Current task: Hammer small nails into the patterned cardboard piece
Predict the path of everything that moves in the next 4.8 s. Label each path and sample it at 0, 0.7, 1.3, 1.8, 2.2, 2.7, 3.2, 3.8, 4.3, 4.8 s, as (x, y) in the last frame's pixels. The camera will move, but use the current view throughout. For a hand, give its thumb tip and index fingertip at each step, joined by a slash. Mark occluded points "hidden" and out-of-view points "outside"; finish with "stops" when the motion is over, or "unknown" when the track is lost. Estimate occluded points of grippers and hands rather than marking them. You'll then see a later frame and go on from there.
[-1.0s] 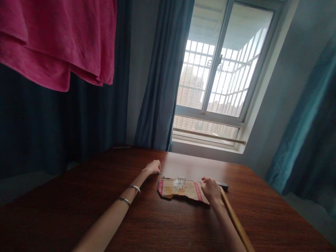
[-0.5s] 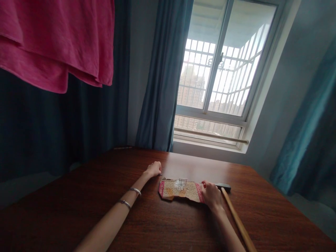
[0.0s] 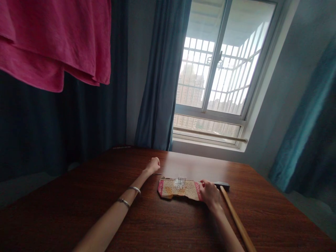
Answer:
small metal nail: (159, 174) hidden hidden hidden (193, 177) (188, 180) stops
left hand: (158, 168)/(160, 168) (158, 173)/(160, 173) (166, 168)/(167, 168) (184, 173)/(186, 174) (186, 181)/(193, 177) (183, 178)/(187, 170) (187, 181)/(188, 176) (187, 181)/(188, 179) stops
right hand: (202, 184)/(200, 183) (200, 184)/(200, 183) (200, 183)/(198, 181) (192, 178)/(188, 178) (195, 177)/(192, 177) (189, 180)/(187, 181) (188, 181)/(186, 182) (188, 182)/(186, 182) (235, 218)/(237, 214) (235, 218)/(235, 219)

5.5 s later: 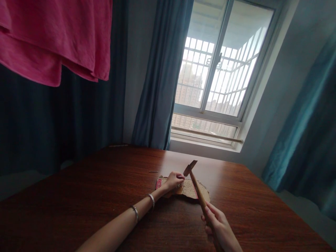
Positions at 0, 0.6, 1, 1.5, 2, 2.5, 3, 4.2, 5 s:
wooden-handled hammer: (199, 193) (198, 192) (195, 194) (197, 194) (198, 195) (217, 200) (228, 205) (227, 207) (229, 208)
left hand: (184, 180)/(185, 180) (184, 180)/(184, 181) (184, 180)/(185, 180) (184, 180)/(184, 181) (183, 180)/(184, 181) (183, 180)/(184, 181) (183, 180)/(184, 181) (159, 168)/(158, 168) (154, 173)/(155, 168)
right hand: (205, 206)/(201, 201) (203, 205)/(199, 201) (201, 206)/(198, 200) (204, 206)/(200, 200) (205, 207)/(201, 200) (222, 214)/(222, 210) (235, 219)/(233, 213) (235, 225)/(231, 221) (203, 176)/(203, 174)

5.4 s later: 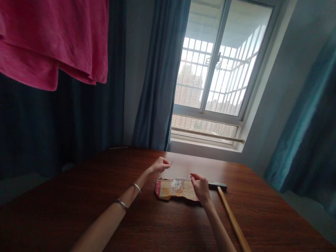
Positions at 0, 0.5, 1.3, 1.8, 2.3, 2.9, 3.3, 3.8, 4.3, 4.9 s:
wooden-handled hammer: (228, 209) (228, 209) (228, 209) (228, 209) (228, 209) (228, 209) (228, 209) (226, 207) (200, 198) (199, 198)
small metal nail: (171, 164) (189, 174) (186, 180) (185, 181) stops
left hand: (170, 166)/(169, 169) (189, 176)/(188, 178) (184, 174)/(184, 175) (186, 178)/(185, 178) (187, 181)/(186, 180) stops
right hand: (192, 176)/(189, 174) (191, 175)/(188, 173) (187, 179)/(185, 180) (186, 181)/(183, 181) (186, 182)/(184, 182) (190, 183)/(188, 181) (236, 222)/(240, 218) (230, 222)/(229, 224) (206, 213)/(201, 211) (205, 212)/(200, 210)

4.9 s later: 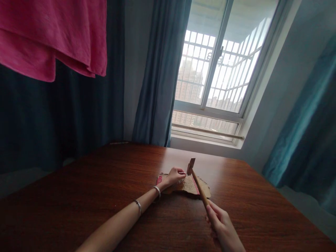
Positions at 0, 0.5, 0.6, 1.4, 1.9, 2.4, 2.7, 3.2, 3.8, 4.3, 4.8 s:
wooden-handled hammer: (201, 192) (202, 190) (202, 190) (203, 189) (201, 191) (203, 189) (210, 187) (221, 188) (220, 189) (220, 190) (223, 193)
left hand: (186, 175)/(186, 177) (186, 175)/(186, 177) (186, 175)/(185, 177) (186, 175)/(186, 177) (186, 176)/(186, 177) (185, 176)/(185, 177) (186, 176)/(186, 176) (174, 178)/(176, 170) (174, 185)/(174, 173) (174, 185)/(176, 175) (175, 184)/(178, 173)
right hand: (207, 204)/(202, 203) (207, 204)/(202, 202) (207, 203)/(202, 200) (208, 203)/(202, 203) (207, 204)/(201, 203) (209, 202)/(203, 203) (214, 201)/(213, 194) (225, 198)/(224, 193) (225, 200)/(226, 194) (225, 198)/(224, 193) (193, 177)/(191, 171)

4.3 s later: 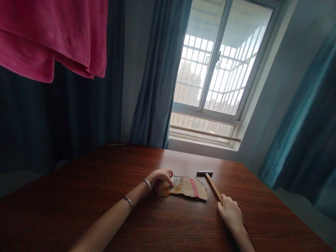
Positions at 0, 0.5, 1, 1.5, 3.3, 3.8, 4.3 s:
patterned cardboard piece: (182, 187) (182, 187) (183, 187) (182, 187) (197, 178) (235, 193) (237, 196)
left hand: (172, 188)/(173, 178) (173, 187)/(176, 176) (175, 184)/(179, 175) (174, 179)/(177, 177) (173, 157)/(173, 159) (173, 165)/(171, 167) (177, 173)/(177, 173)
right hand: (222, 201)/(221, 195) (191, 179)/(189, 173) (191, 178)/(189, 177) (189, 179)/(189, 186) (204, 179)/(202, 174) (239, 189)/(238, 188) (244, 189)/(243, 187)

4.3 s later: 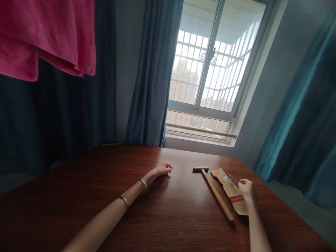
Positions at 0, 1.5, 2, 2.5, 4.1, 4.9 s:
wooden-handled hammer: (214, 190) (143, 170) (129, 165) (126, 169) stops
patterned cardboard piece: (231, 190) (231, 191) (231, 191) (231, 189) (151, 177) (150, 178)
left hand: (173, 170)/(172, 171) (157, 156)/(155, 157) (140, 160)/(141, 160) (138, 162)/(138, 162) (138, 159)/(136, 160) (145, 172)/(147, 172)
right hand: (238, 183)/(237, 181) (157, 175)/(158, 168) (210, 171)/(209, 166) (237, 183)/(235, 182) (159, 173)/(155, 174) (158, 173)/(153, 174)

